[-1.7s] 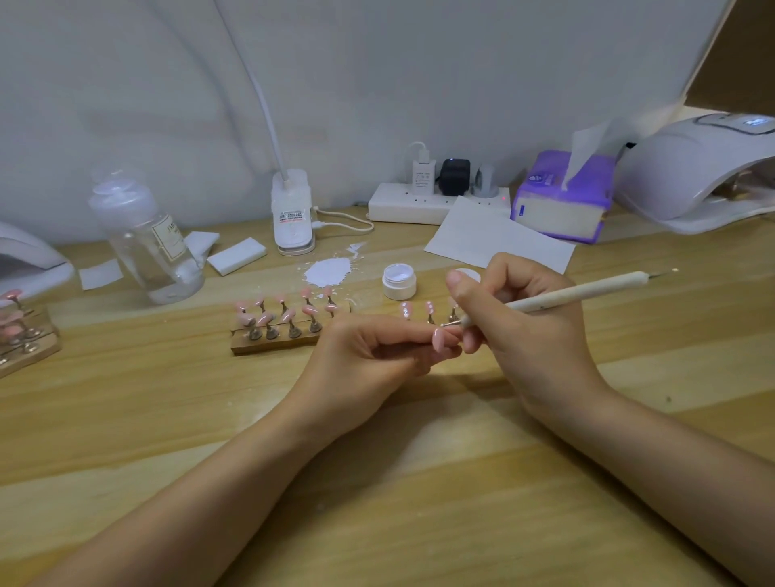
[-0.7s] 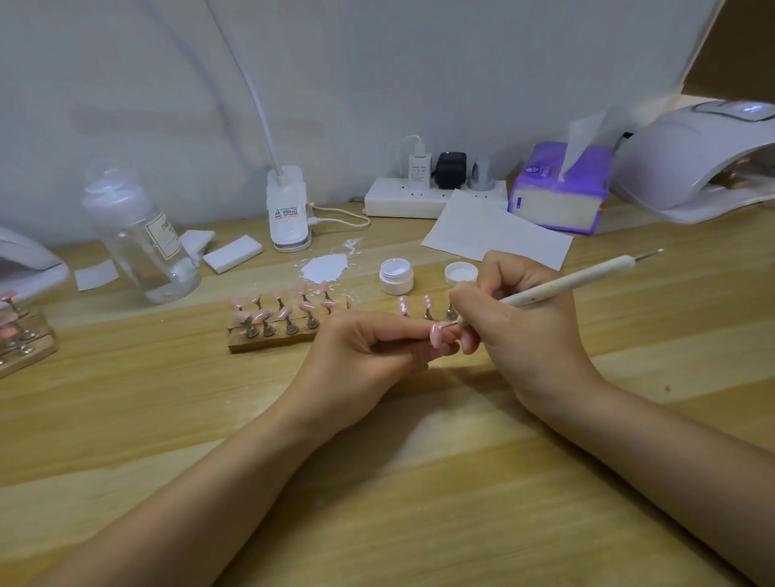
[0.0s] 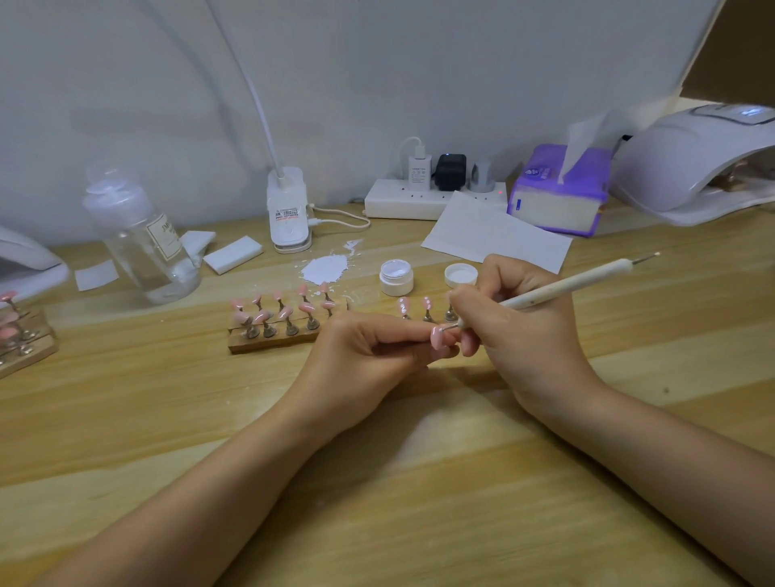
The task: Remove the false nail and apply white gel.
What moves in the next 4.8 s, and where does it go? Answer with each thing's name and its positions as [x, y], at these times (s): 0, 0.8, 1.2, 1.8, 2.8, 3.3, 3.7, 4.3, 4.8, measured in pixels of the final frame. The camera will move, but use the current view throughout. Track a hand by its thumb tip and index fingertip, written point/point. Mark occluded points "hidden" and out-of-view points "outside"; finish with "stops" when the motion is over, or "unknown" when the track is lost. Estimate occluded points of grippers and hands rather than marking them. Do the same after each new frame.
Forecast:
right hand: [442, 295]/[490, 317] [448, 289]/[497, 309] [442, 297]/[487, 321] [442, 299]/[485, 319] [441, 300]/[487, 321] [441, 300]/[483, 321] [440, 300]/[479, 322] [440, 304]/[475, 326] [437, 307]/[471, 323]

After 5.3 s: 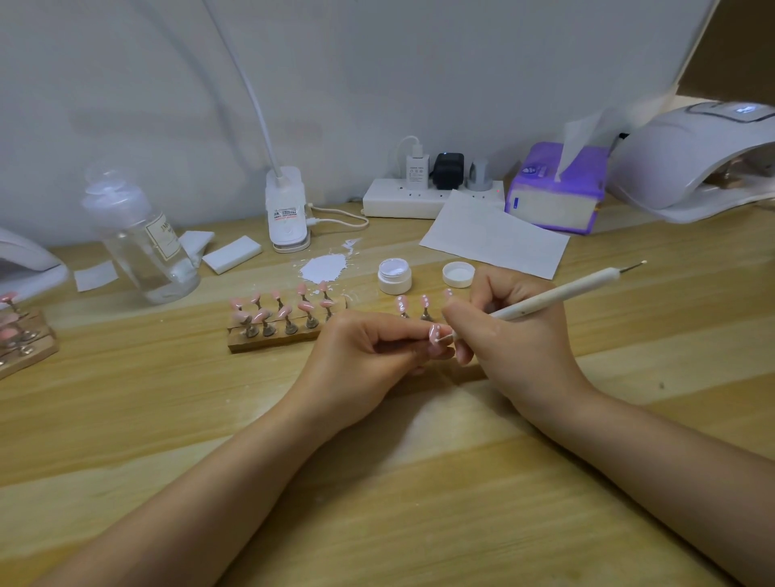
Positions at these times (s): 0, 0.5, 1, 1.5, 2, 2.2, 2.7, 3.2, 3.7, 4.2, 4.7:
white dotting tool: [540, 300] [540, 300] [541, 300] [549, 296] [537, 299] [534, 299] [533, 298] [532, 299] [531, 300] [587, 313] [504, 337]
pink false nail on metal holder: [434, 334] [434, 333] [435, 334] [434, 330] [429, 326] [430, 327] [430, 327] [429, 328] [429, 328] [430, 323] [418, 306]
left hand: [449, 346]/[467, 335] [451, 346]/[473, 337] [449, 347]/[468, 337] [448, 340]/[466, 330] [447, 337]/[470, 335] [447, 337]/[472, 334] [448, 339]/[467, 334] [449, 337]/[467, 333] [444, 339]/[466, 333] [444, 335]/[454, 326] [430, 321]/[438, 305]
right hand: [434, 304]/[469, 321] [435, 304]/[470, 321] [436, 304]/[473, 322] [442, 277]/[492, 312] [436, 294]/[481, 309] [438, 296]/[483, 307] [435, 298]/[480, 309] [432, 299]/[479, 311] [432, 300]/[479, 310] [514, 221]/[473, 265] [411, 330]/[447, 287]

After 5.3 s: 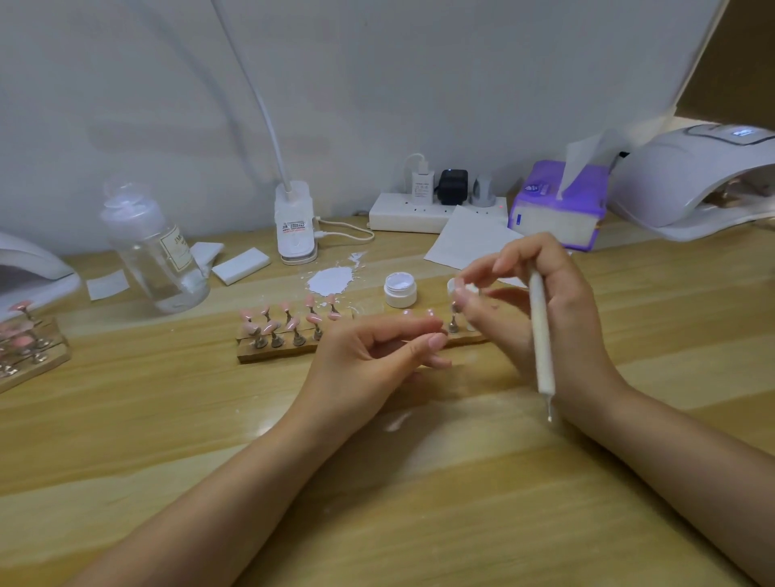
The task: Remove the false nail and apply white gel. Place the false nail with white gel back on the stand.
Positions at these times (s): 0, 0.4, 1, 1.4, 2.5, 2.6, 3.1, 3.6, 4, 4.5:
white dotting tool: [540, 327] [542, 317] [572, 309] [565, 316] [519, 349] [530, 346] [553, 308] [538, 278] [494, 212] [434, 223]
pink false nail on metal holder: [459, 287] [472, 302] [471, 310] stops
pink false nail on metal holder: hidden hidden [494, 306] [495, 305] [437, 333] [434, 330] [441, 333] [447, 342] stops
left hand: [443, 339]/[451, 323] [450, 361]/[463, 364] [444, 357]/[454, 364] [444, 357]/[454, 365] [441, 345]/[439, 332] [438, 341]/[440, 331] [442, 341]/[451, 337] [445, 351]/[462, 338] [449, 357]/[462, 353] [449, 354]/[460, 353]
right hand: [451, 296]/[494, 275] [466, 306]/[494, 285] [491, 310]/[522, 284] [491, 311]/[518, 289] [430, 339]/[465, 313] [433, 320]/[465, 306] [496, 270]/[523, 266] [523, 244]/[533, 227] [481, 195]/[488, 197] [416, 215]/[421, 219]

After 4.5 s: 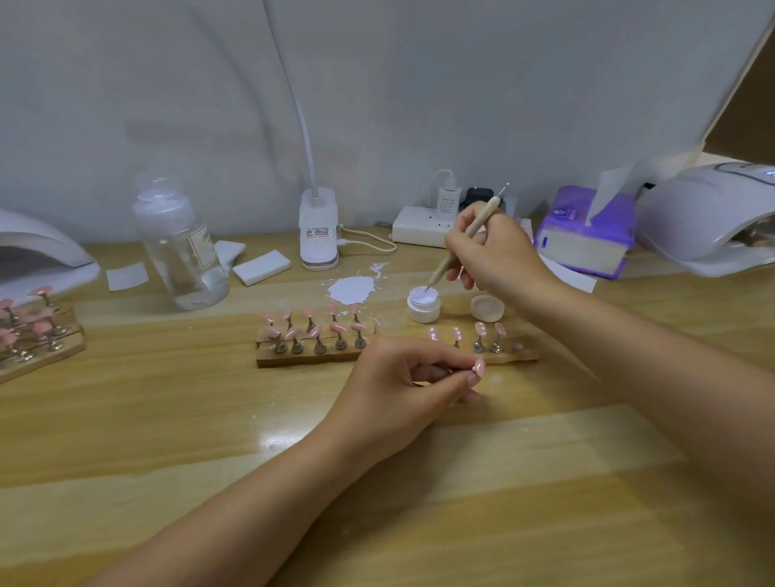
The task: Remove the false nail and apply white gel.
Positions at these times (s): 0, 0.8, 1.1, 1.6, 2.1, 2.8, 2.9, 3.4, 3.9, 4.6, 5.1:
white dotting tool: [465, 240] [449, 248] [539, 236] [603, 348] [589, 345] [581, 342] stops
right hand: [447, 231]/[453, 235] [419, 239]/[436, 262] [483, 205]/[529, 235] [481, 323]/[533, 349] [481, 347]/[529, 359] stops

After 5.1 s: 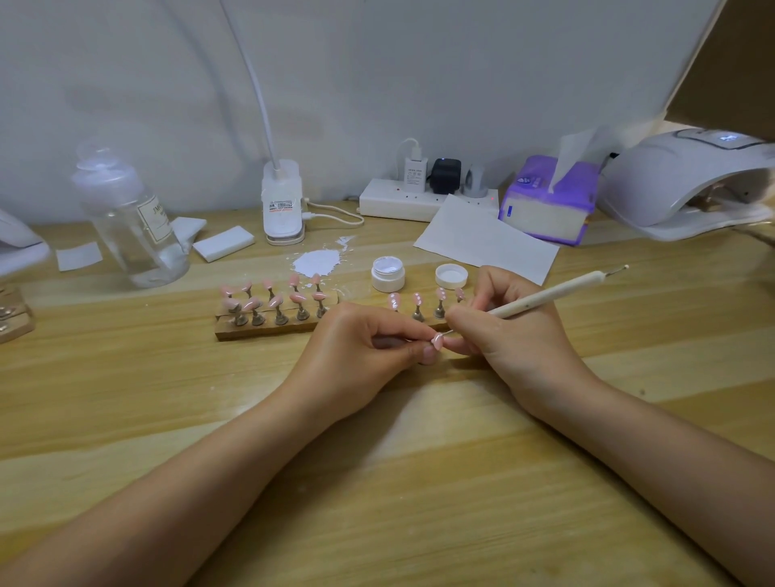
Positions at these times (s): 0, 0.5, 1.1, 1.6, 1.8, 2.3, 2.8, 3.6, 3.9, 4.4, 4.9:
right hand: [439, 309]/[478, 317] [440, 291]/[487, 309] [438, 312]/[478, 319] [436, 313]/[476, 320] [435, 313]/[476, 318] [436, 313]/[478, 318] [435, 313]/[477, 319] [436, 311]/[477, 317] [436, 310]/[477, 318] [439, 310]/[478, 318] [435, 290]/[486, 312]

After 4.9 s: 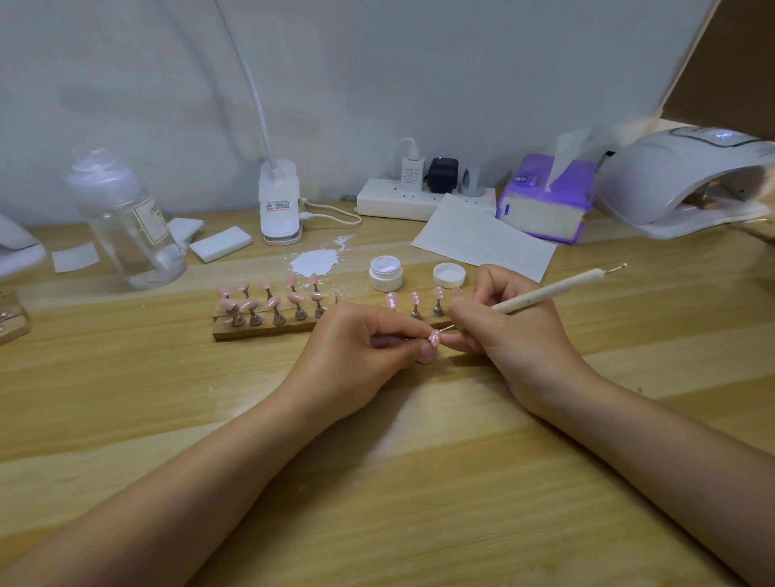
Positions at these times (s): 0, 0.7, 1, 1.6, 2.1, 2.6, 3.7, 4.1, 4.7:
right hand: [433, 289]/[484, 311] [434, 301]/[476, 312] [434, 300]/[476, 311] [432, 305]/[475, 314] [435, 302]/[477, 314] [438, 313]/[475, 321] [435, 312]/[474, 319] [438, 304]/[481, 314] [432, 295]/[478, 312]

